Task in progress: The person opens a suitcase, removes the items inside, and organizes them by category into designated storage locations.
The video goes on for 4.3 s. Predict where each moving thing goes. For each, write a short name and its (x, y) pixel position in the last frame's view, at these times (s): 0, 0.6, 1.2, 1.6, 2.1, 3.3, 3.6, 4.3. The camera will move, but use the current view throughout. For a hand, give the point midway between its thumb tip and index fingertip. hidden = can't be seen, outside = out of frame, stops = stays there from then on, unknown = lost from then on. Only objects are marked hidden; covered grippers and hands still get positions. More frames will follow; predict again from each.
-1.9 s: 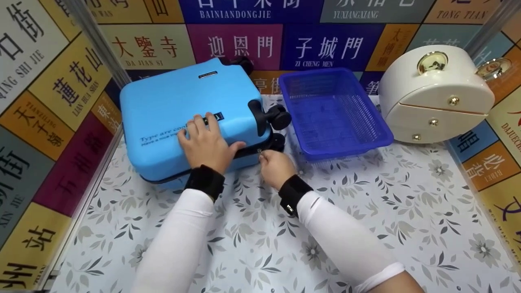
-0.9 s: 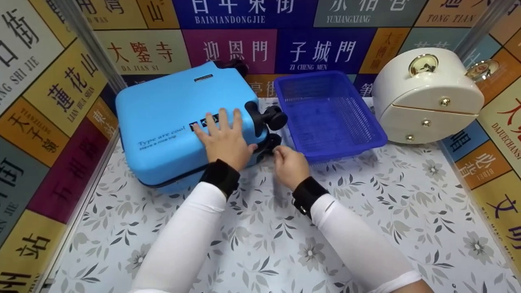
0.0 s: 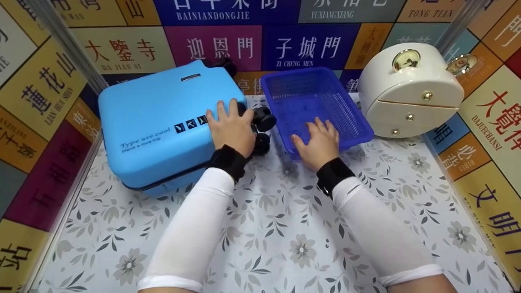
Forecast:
light blue wheeled suitcase: (177, 122) (172, 122) (172, 125) (170, 125) (174, 119) (173, 118) (179, 119) (190, 118)
left hand: (257, 116) (245, 137) (225, 153) (233, 166) (188, 173) (251, 119) (254, 127) (257, 133)

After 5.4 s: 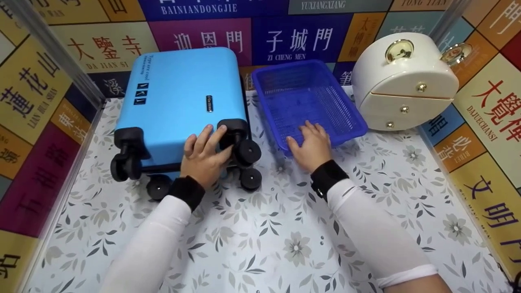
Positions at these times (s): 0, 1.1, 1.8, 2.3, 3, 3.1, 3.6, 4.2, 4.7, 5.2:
light blue wheeled suitcase: (186, 116) (182, 113) (178, 111) (166, 106) (139, 108) (135, 107) (149, 108) (160, 113) (166, 115) (168, 118)
dark blue plastic basket: (308, 105) (308, 105) (308, 105) (308, 105) (308, 105) (308, 105) (308, 105) (317, 105) (321, 105) (323, 106)
left hand: (236, 146) (215, 135) (206, 131) (140, 118) (78, 139) (74, 145) (88, 143) (126, 148) stops
right hand: (298, 129) (295, 132) (289, 137) (291, 136) (297, 137) (298, 137) (303, 139) (307, 140) stops

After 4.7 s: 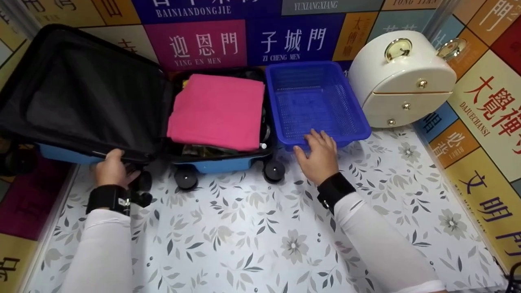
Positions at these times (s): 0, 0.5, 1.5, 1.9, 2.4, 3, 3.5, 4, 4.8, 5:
left hand: (126, 148) (125, 149) (138, 151) (136, 152) (157, 145) (204, 127) (195, 119) (196, 114) (197, 112) (199, 110)

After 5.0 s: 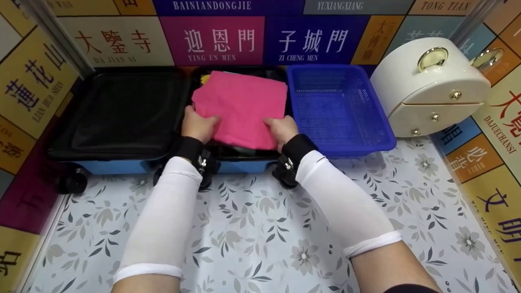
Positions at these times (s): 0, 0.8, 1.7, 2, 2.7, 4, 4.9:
folded pink garment: (240, 109) (240, 110) (240, 109) (248, 90) (319, 79) (341, 113) (341, 113)
left hand: (213, 109) (215, 104) (223, 107) (229, 94) (297, 105) (321, 126) (325, 137)
right hand: (271, 116) (264, 114) (266, 115) (278, 99) (354, 87) (368, 117) (366, 122)

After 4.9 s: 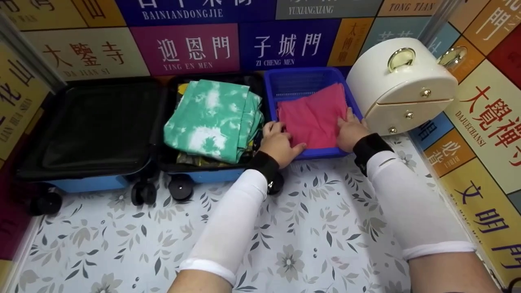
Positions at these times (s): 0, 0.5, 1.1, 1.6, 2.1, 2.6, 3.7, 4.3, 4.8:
left hand: (303, 140) (282, 126) (191, 119) (188, 123) (193, 133) (196, 126) (193, 108) (205, 134) (206, 129)
right hand: (343, 123) (336, 118) (271, 117) (255, 125) (254, 124) (255, 123) (252, 121) (253, 124) (245, 118)

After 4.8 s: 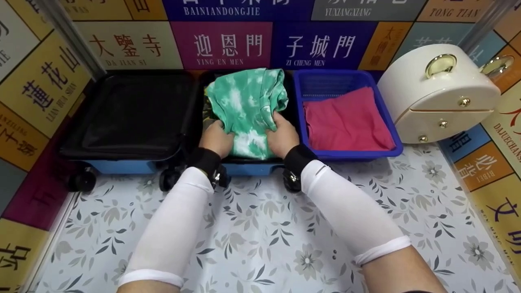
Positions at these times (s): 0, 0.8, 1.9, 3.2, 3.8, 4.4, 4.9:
green and white tie-dye garment: (248, 111) (279, 89) (341, 101) (341, 111) stops
left hand: (235, 123) (266, 111) (326, 129) (336, 143) unknown
right hand: (274, 115) (309, 100) (384, 113) (371, 122) (368, 124) (369, 124) (327, 115)

